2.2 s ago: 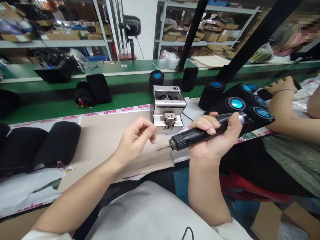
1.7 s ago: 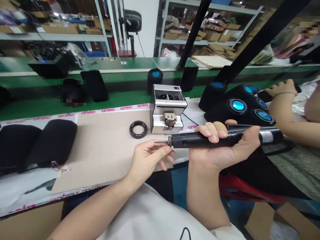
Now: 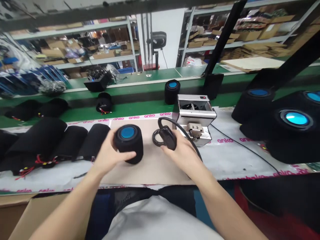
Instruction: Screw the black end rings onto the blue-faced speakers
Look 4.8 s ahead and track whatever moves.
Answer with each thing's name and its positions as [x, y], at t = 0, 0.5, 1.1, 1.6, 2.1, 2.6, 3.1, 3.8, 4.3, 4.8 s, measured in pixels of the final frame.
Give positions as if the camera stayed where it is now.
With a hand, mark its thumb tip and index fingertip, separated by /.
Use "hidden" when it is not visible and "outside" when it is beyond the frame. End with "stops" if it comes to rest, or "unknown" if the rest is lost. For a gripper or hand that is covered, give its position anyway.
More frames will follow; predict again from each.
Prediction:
black electric screwdriver: [169, 139] [158, 135] [172, 155] [152, 163] [183, 157] [165, 163] [147, 156] [146, 143] [148, 143] [147, 147]
black blue-faced speaker: [129, 143] [127, 152] [132, 155] [122, 162] [122, 155] [115, 156] [120, 156] [119, 153] [118, 155] [113, 156]
black plastic end ring: [158, 137] [158, 137] [158, 137] [158, 137] [158, 137] [146, 141] [133, 145] [134, 148] [134, 151] [133, 152]
left hand: [137, 150]/[124, 127] [143, 164]/[127, 137] [136, 175]/[135, 136] [141, 184]/[121, 145] [127, 174]/[122, 137] [132, 178]/[115, 138] [139, 175]/[130, 138] [136, 173]/[128, 136] [136, 177]/[128, 137] [136, 181]/[123, 135]
right hand: [164, 145]/[164, 134] [159, 143]/[155, 134] [156, 159]/[159, 141] [138, 175]/[143, 152] [178, 167]/[176, 150] [173, 169]/[163, 159] [136, 165]/[133, 153] [129, 162]/[132, 135] [133, 164]/[136, 136] [134, 163]/[140, 145]

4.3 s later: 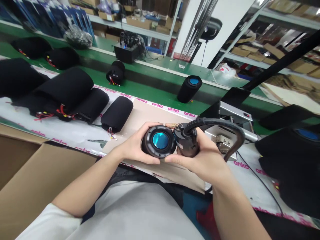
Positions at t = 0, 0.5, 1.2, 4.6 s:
black blue-faced speaker: [158, 142] [158, 143] [158, 142] [207, 155]
black plastic end ring: [161, 141] [160, 142] [159, 141] [211, 155]
left hand: [159, 167]/[164, 126] [164, 173]/[161, 122] [165, 164]/[162, 126] [212, 178]/[211, 141]
right hand: [164, 156]/[172, 128] [164, 155]/[172, 138] [163, 155]/[170, 130] unknown

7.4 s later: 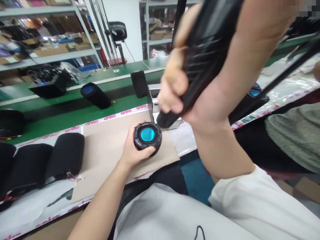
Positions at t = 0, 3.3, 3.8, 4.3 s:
black electric screwdriver: [205, 53] [187, 145] [137, 130] [148, 141]
black blue-faced speaker: [95, 95] [95, 95] [76, 100] [75, 112]
left hand: [156, 149]/[144, 124] [89, 84]/[69, 79] [88, 98]/[60, 87] [85, 112]/[61, 98]

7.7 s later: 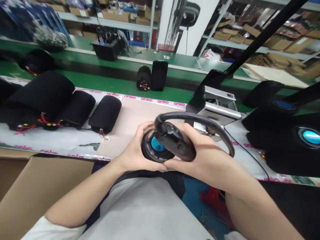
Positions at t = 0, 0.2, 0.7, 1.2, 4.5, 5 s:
black electric screwdriver: [176, 141] [184, 137] [184, 140] [178, 145] outside [270, 99]
black blue-faced speaker: [157, 145] [159, 145] [159, 144] [157, 145] [190, 134] [190, 134]
black plastic end ring: [158, 144] [159, 144] [160, 144] [158, 144] [194, 133] [194, 133]
left hand: [167, 173]/[158, 124] [168, 172]/[157, 125] [171, 174]/[158, 127] [169, 174]/[158, 127] [201, 150]/[188, 119] [201, 150]/[188, 119]
right hand: [165, 160]/[164, 127] [164, 160]/[167, 123] [158, 158]/[168, 131] [160, 160]/[166, 133] unknown

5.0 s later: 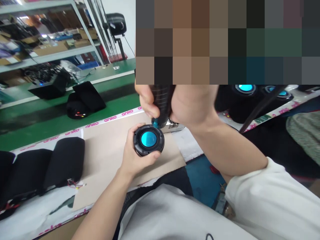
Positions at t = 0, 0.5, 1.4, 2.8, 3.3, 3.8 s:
black electric screwdriver: [164, 93] [189, 66] [198, 65] hidden hidden hidden
left hand: [162, 152]/[142, 126] [162, 153]/[143, 126] [160, 152]/[143, 125] [160, 159]/[143, 124] [163, 154]/[146, 127] [160, 150]/[143, 125]

